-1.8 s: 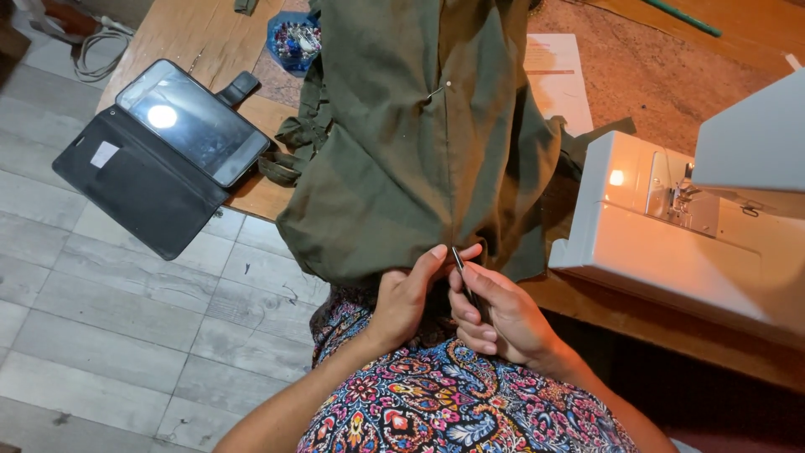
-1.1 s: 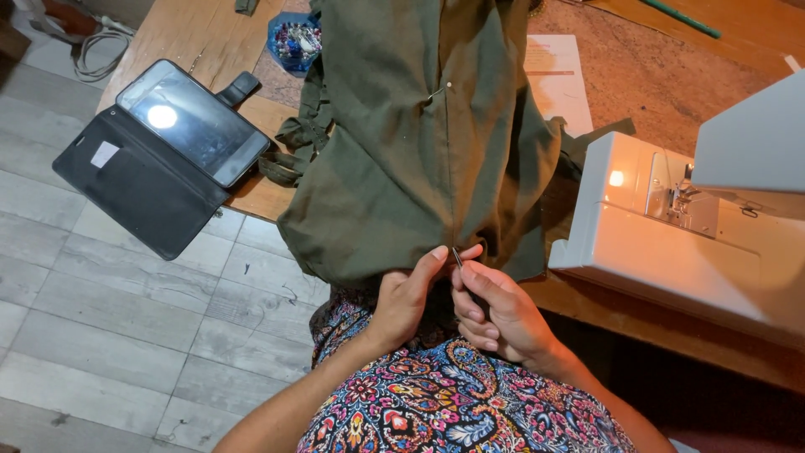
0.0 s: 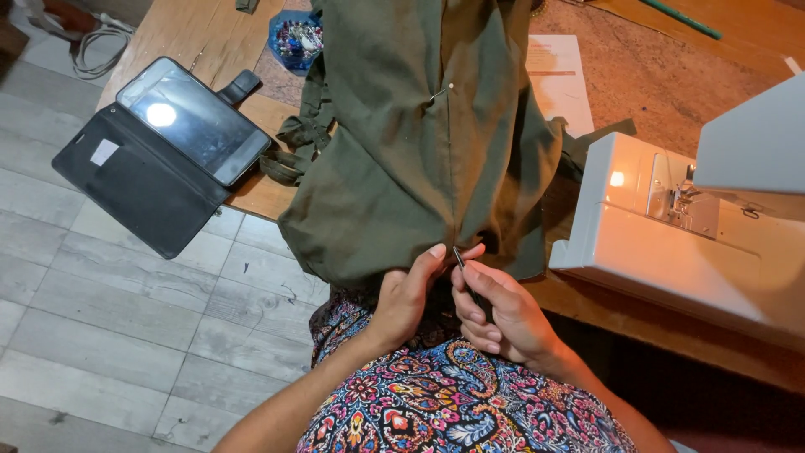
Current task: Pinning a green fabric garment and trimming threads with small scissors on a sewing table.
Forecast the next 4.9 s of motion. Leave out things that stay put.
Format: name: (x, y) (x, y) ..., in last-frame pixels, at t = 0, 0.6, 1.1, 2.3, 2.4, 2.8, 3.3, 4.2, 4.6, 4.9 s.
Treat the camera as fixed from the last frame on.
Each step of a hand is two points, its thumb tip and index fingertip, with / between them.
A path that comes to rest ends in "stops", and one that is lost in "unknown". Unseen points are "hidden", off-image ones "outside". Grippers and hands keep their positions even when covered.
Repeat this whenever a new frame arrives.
small dark thread scissors: (470, 282) (471, 282) (473, 282) (474, 281) (475, 282) (471, 281) (471, 282) (470, 283) (510, 262) (498, 261)
left hand: (461, 233)/(473, 259) (462, 231)/(468, 258) (462, 229)/(477, 252) (448, 227)/(457, 268) (446, 227)/(450, 272) (440, 232)/(442, 280) (438, 232)/(435, 286) (429, 248)/(423, 285) (449, 239)/(454, 268) (456, 231)/(452, 254)
right hand: (466, 265)/(453, 283) (463, 268)/(451, 284) (470, 266)/(455, 286) (470, 261)/(458, 285) (471, 266)/(460, 287) (465, 266)/(454, 285) (465, 268)/(453, 287) (463, 268)/(450, 287) (458, 271)/(489, 242) (446, 274)/(476, 247)

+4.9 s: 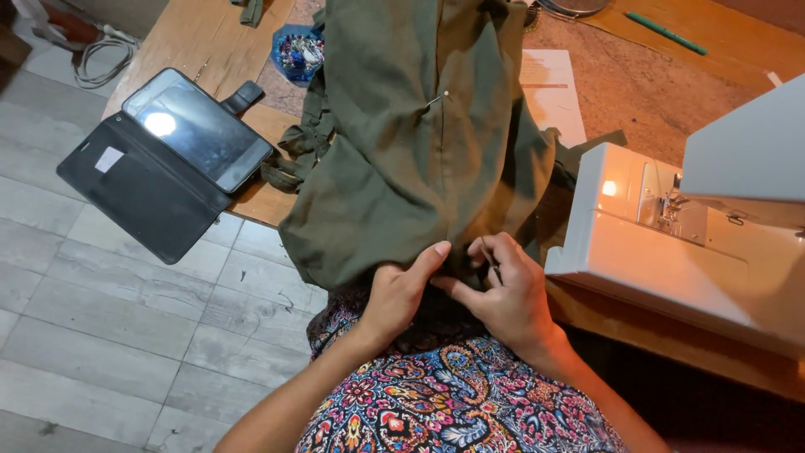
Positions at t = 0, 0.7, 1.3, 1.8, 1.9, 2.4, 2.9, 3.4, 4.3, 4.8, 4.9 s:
small dark thread scissors: (494, 266) (518, 255) (527, 265) (534, 282) (535, 283) (524, 287) (522, 286) (519, 290) (482, 290) stops
left hand: (454, 236)/(450, 258) (442, 238)/(460, 264) (433, 242)/(448, 247) (426, 241)/(435, 244) (426, 241)/(437, 244) (428, 239)/(435, 246) (428, 245)/(432, 248) (455, 251)/(476, 259) (447, 241)/(458, 276) (446, 243)/(460, 281) (447, 243)/(459, 283)
right hand: (444, 278)/(473, 252) (489, 237)/(487, 239) (502, 251)/(498, 243) (487, 287)/(500, 275) (489, 286)/(500, 276) (488, 286)/(492, 280) (500, 281)/(503, 272) (527, 273)/(489, 277) (476, 266)/(462, 289) stops

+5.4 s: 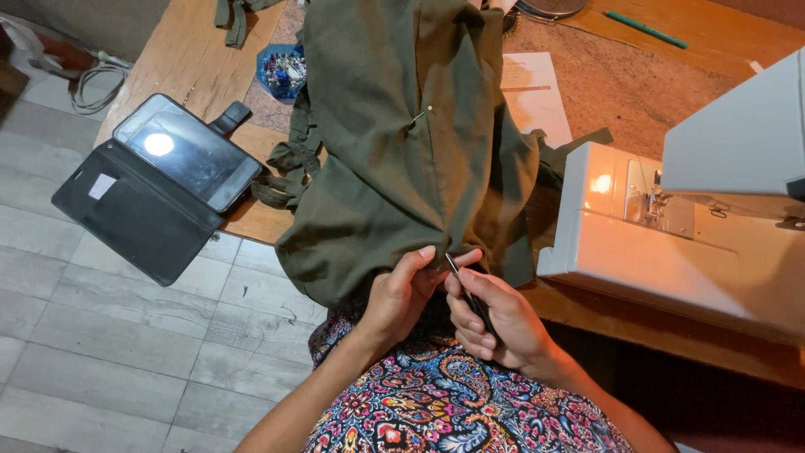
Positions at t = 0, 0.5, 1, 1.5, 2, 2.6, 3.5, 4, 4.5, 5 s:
left hand: (433, 250)/(443, 284) (433, 249)/(470, 261) (427, 243)/(465, 252) (426, 244)/(458, 272) (423, 246)/(467, 256) (425, 247)/(466, 253) (428, 236)/(438, 279) (422, 242)/(459, 272) (424, 242)/(444, 277) (420, 240)/(452, 277)

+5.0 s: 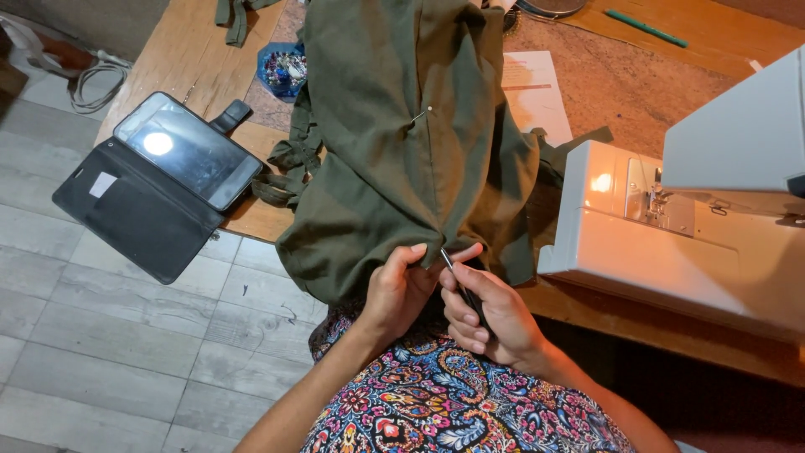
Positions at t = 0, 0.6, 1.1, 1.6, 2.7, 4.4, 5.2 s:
small dark thread scissors: (465, 291) (466, 291) (464, 292) (460, 292) (499, 278) (523, 249) (523, 222)
left hand: (420, 238)/(452, 275) (425, 245)/(460, 270) (416, 242)/(439, 276) (413, 249)/(460, 254) (435, 235)/(444, 259) (439, 248)/(441, 258) (407, 236)/(428, 232)
right hand: (455, 263)/(446, 285) (455, 266)/(447, 285) (456, 265)/(447, 287) (451, 265)/(441, 287) (464, 269)/(470, 265) (501, 240)/(491, 236) (497, 221)/(488, 213)

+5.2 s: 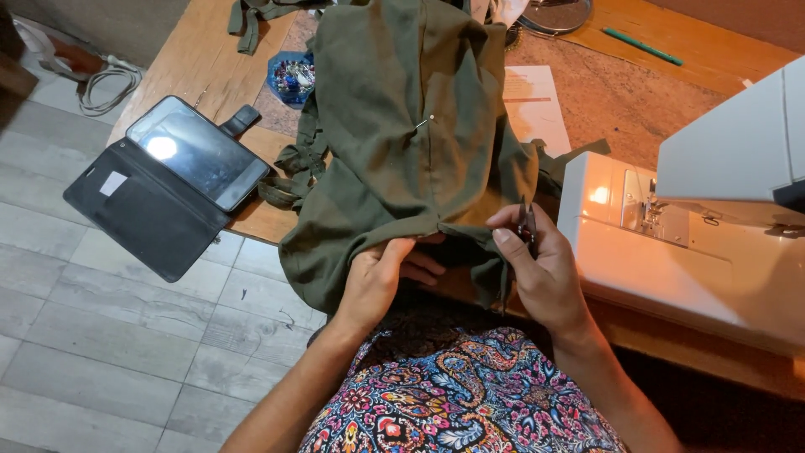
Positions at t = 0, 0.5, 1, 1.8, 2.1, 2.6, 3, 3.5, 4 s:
small dark thread scissors: (526, 228) (532, 230) (541, 257) (514, 264) (495, 256) (480, 290) (469, 287) stops
left hand: (413, 239)/(433, 236) (420, 247)/(447, 254) (450, 258)/(467, 334) (440, 253)/(452, 271) (437, 252)/(449, 264) (437, 246)/(469, 246) (431, 245)/(467, 244) (431, 246)/(469, 254) (430, 245)/(468, 244)
right hand: (501, 226)/(492, 218) (506, 229)/(495, 220) (510, 258)/(502, 253) (501, 257)/(493, 244) (493, 257)/(495, 237) (486, 272)/(455, 288) (468, 265)/(451, 288) stops

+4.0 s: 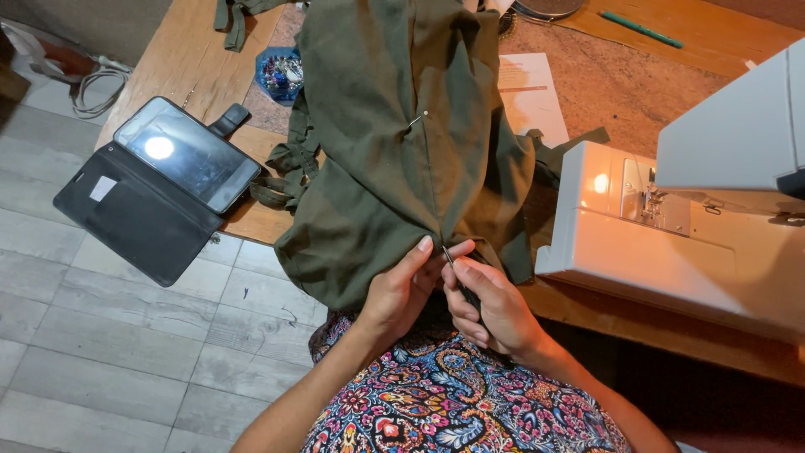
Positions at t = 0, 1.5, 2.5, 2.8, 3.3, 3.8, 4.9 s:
left hand: (424, 241)/(463, 239) (420, 239)/(465, 241) (418, 241)/(449, 257) (418, 239)/(452, 266) (417, 240)/(450, 274) (412, 236)/(441, 266) (410, 236)/(443, 268)

